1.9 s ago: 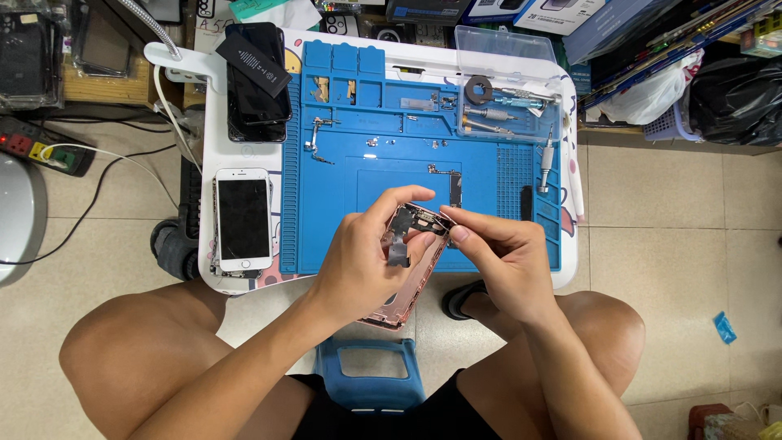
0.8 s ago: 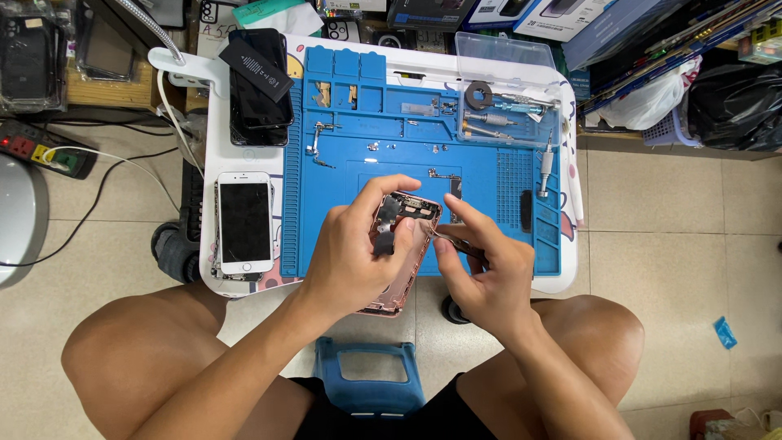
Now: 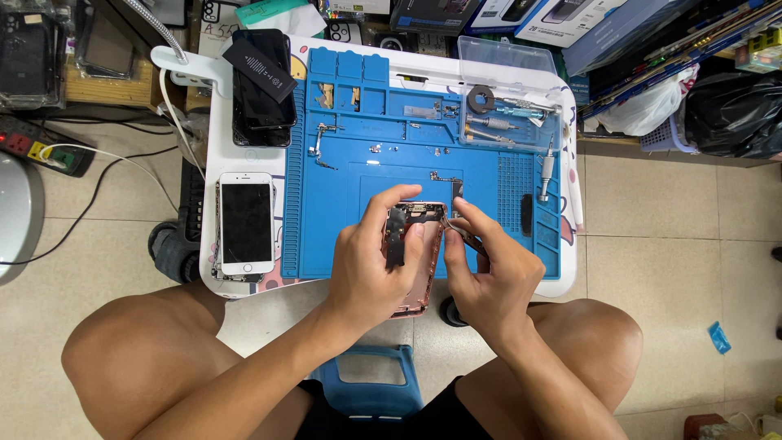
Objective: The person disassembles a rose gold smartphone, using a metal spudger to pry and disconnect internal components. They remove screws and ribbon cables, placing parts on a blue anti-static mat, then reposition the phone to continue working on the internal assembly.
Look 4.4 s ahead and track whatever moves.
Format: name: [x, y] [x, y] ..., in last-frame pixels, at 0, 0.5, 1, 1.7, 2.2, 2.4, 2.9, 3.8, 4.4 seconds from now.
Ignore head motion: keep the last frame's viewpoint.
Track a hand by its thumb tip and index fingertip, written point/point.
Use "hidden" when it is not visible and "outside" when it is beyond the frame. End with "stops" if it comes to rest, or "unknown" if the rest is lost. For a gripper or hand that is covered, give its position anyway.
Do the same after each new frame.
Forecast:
curved metal tweezers: [470, 240] [471, 242] [463, 243] [458, 241] [455, 241] [454, 243] hidden hidden [461, 249]
left hand: [416, 225]/[422, 189] [414, 230]/[422, 198] [409, 231]/[420, 200] [414, 231]/[422, 198] [417, 228]/[422, 197] [417, 228]/[421, 197] [418, 234]/[424, 202] [413, 234]/[424, 209] [415, 231]/[422, 212]
right hand: [455, 228]/[456, 203] [448, 224]/[440, 218] [449, 223]/[438, 226] [447, 232]/[433, 229] [445, 231]/[427, 227] [443, 228]/[425, 226] [434, 227]/[428, 221] stops

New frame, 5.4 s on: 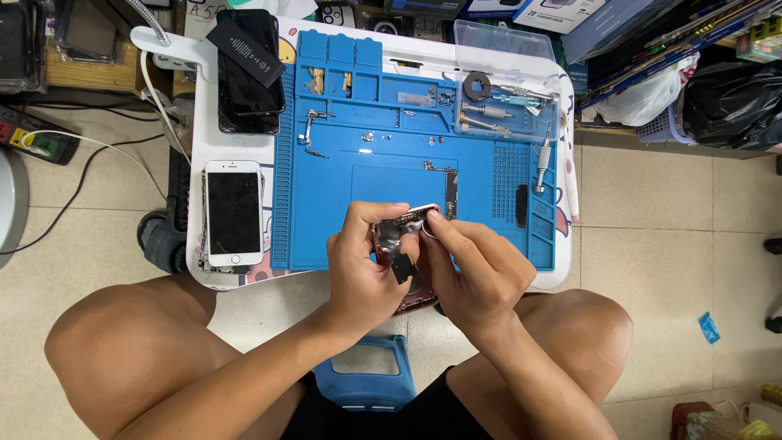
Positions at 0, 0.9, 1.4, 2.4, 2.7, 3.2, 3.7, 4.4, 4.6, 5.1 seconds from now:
curved metal tweezers: [450, 251] [448, 244] [451, 232] [446, 235] [445, 235] [446, 234] [447, 232] [445, 233] [443, 230] [450, 240]
left hand: [407, 229]/[404, 215] [408, 227]/[405, 212] [397, 223]/[407, 204] [394, 211]/[408, 206] [393, 216]/[407, 212] [389, 217]/[407, 221] [393, 208]/[414, 215] [389, 212]/[410, 212] [393, 222]/[412, 189] [417, 232]/[428, 199]
right hand: [429, 222]/[424, 216] [427, 222]/[423, 214] [427, 221]/[421, 211] [425, 227]/[414, 218] [423, 225]/[412, 219] [420, 224]/[407, 219] [415, 221]/[402, 216] [419, 221]/[406, 213] [424, 218]/[414, 209] [435, 219]/[434, 206]

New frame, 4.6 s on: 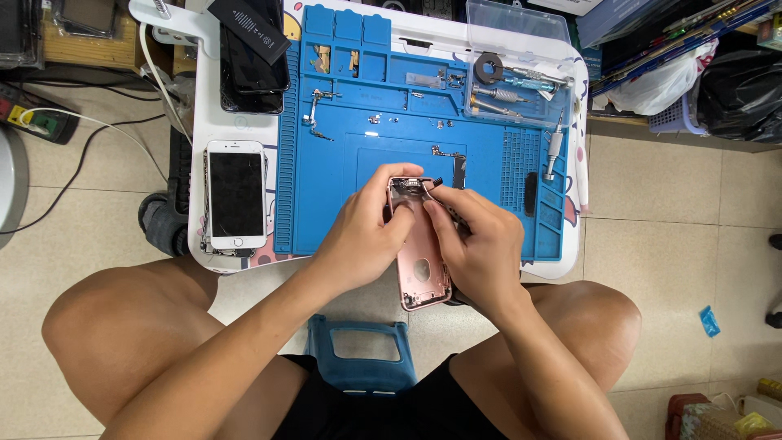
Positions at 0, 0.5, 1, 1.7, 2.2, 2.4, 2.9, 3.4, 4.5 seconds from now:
left hand: [402, 206]/[422, 172] [427, 216]/[440, 182] [426, 214]/[437, 184] [427, 214]/[437, 186] [421, 211]/[437, 184] [425, 211]/[436, 186] [418, 214]/[428, 184] [415, 213]/[422, 181] [419, 216]/[421, 186]
right hand: [434, 202]/[424, 193] [445, 204]/[445, 190] [448, 202]/[439, 195] stops

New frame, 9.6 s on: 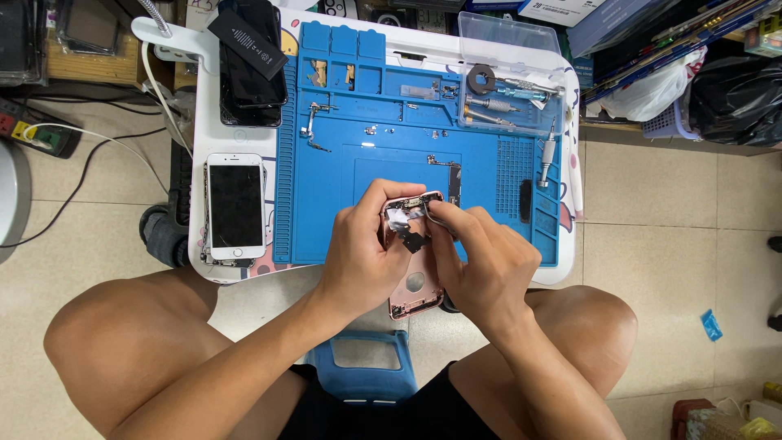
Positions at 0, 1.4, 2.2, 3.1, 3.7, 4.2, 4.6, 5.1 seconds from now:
rose gold phone housing: [413, 254] [407, 266] [411, 300] [418, 297] [421, 308] [434, 325] [432, 325] [431, 301]
curved metal tweezers: [450, 231] [448, 231] [478, 260] [476, 250] [480, 258] [489, 269] [487, 269] [480, 247]
left hand: [413, 221]/[422, 198] [405, 225]/[426, 199] [419, 215]/[456, 218] [415, 226]/[449, 221] [414, 231]/[453, 227] [430, 257]/[463, 236] [432, 259]/[467, 237] [414, 239]/[454, 221]
right hand: [438, 217]/[429, 205] [441, 235]/[425, 209] [457, 231]/[447, 236] [447, 231]/[448, 233] [444, 239]/[459, 239] [449, 255]/[470, 248] [447, 258]/[470, 247] [447, 233]/[456, 232]

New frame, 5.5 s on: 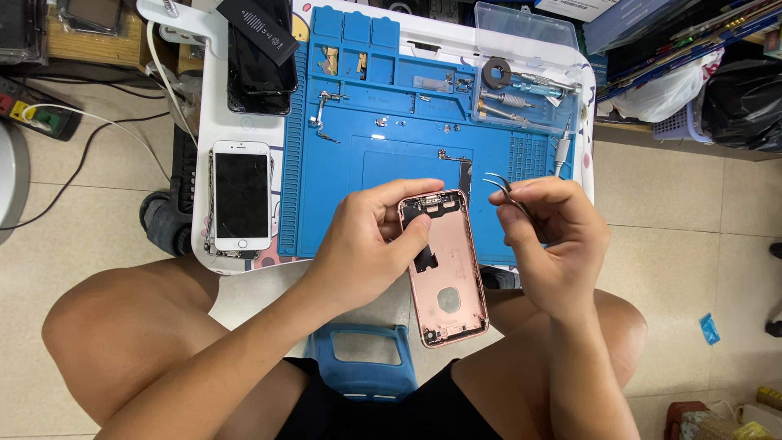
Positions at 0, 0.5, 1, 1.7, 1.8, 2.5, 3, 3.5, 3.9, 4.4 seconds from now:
curved metal tweezers: [522, 210] [474, 226] stops
right hand: [509, 205]/[516, 199] [461, 221]/[461, 211] [455, 223]/[457, 218] [454, 221]/[450, 214] stops

